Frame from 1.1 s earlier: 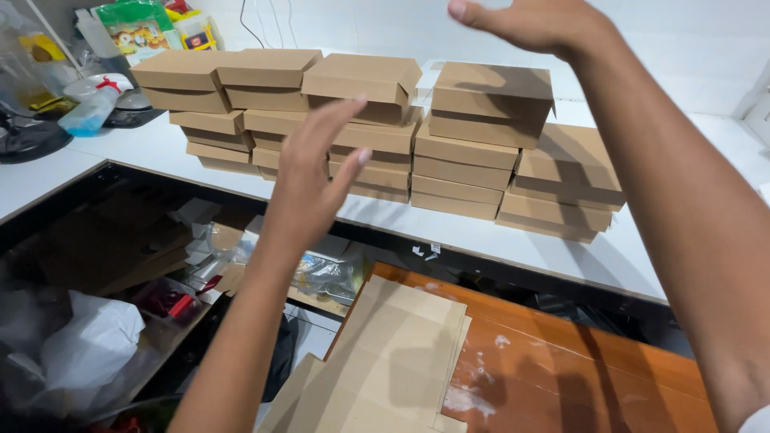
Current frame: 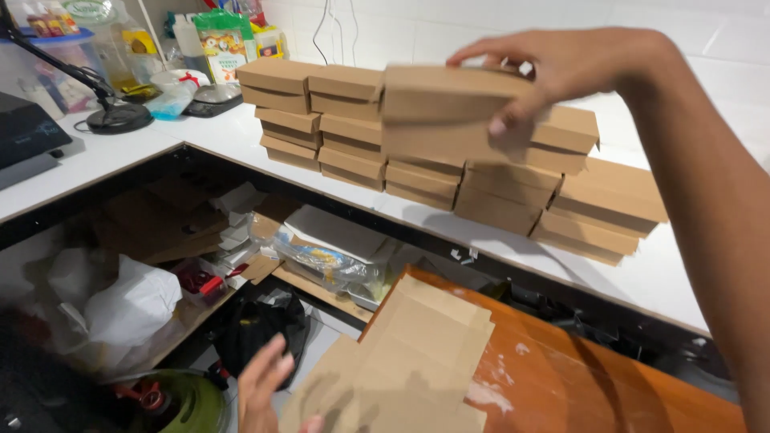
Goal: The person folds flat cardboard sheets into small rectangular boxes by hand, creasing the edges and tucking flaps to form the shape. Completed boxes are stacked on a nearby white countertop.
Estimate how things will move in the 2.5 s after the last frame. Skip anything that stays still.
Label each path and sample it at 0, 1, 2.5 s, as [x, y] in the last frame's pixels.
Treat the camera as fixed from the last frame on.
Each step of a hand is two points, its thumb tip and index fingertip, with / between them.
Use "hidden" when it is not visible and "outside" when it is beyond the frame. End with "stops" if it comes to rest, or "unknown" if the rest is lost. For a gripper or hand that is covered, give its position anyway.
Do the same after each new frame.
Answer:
folded brown cardboard box: [457, 113] outside outside
left hand: [320, 407]/[282, 337] outside outside
right hand: [499, 142]/[450, 86] outside outside

